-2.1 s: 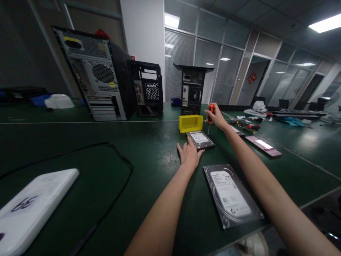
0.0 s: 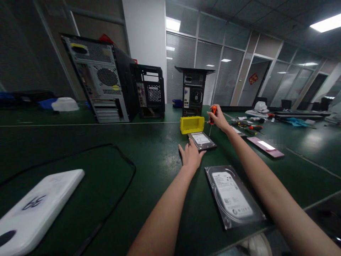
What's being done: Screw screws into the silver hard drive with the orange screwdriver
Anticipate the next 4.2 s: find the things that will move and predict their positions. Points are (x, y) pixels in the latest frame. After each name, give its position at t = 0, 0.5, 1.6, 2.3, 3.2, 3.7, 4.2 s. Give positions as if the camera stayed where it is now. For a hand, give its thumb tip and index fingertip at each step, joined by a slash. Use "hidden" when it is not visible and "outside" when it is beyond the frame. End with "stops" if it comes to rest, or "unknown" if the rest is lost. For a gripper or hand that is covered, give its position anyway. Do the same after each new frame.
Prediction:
orange and black screwdriver: (213, 117) (214, 117) (216, 123) (226, 139) hidden hidden hidden
right hand: (208, 112)/(211, 108) (214, 108)/(214, 109) (210, 126)/(212, 125) (213, 134)/(215, 137) (206, 134)/(208, 141) stops

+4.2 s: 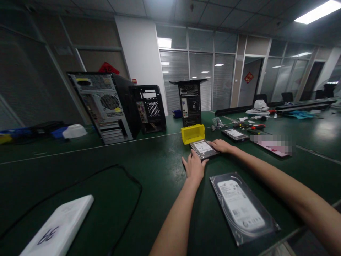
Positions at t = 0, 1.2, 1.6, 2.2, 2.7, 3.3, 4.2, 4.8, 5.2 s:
orange and black screwdriver: hidden hidden hidden hidden (232, 135) (214, 123) (213, 124) stops
right hand: (208, 142)/(211, 147) (210, 142)/(213, 147) (209, 141)/(213, 146) (210, 142)/(212, 146) (218, 120)/(219, 123) (213, 112)/(210, 112) (211, 114)/(208, 114) (210, 115)/(208, 115) (209, 116)/(207, 115)

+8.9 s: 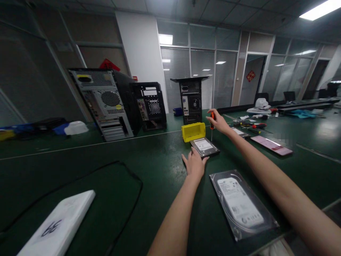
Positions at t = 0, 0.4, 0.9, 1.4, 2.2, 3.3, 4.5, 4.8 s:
orange and black screwdriver: (212, 122) (212, 121) (212, 121) (212, 122) (217, 134) (217, 141) stops
right hand: (208, 118)/(207, 113) (209, 119)/(209, 110) (209, 119)/(209, 112) (209, 119)/(211, 114) (213, 137)/(212, 138) (214, 144)/(211, 143) stops

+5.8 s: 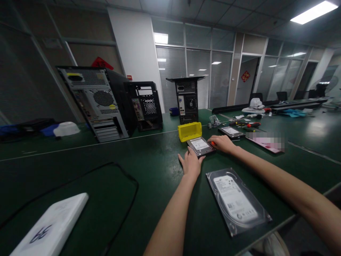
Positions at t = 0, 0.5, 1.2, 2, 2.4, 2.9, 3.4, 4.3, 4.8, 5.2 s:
orange and black screwdriver: (214, 144) (218, 131) (211, 123) (210, 124) (208, 123) (209, 123) (211, 123) stops
right hand: (212, 144)/(208, 142) (213, 129)/(212, 126) (209, 112)/(211, 113) (208, 115)/(209, 115) (203, 117)/(207, 116) (203, 117)/(207, 115) (209, 113)/(211, 115) (207, 114)/(209, 114) stops

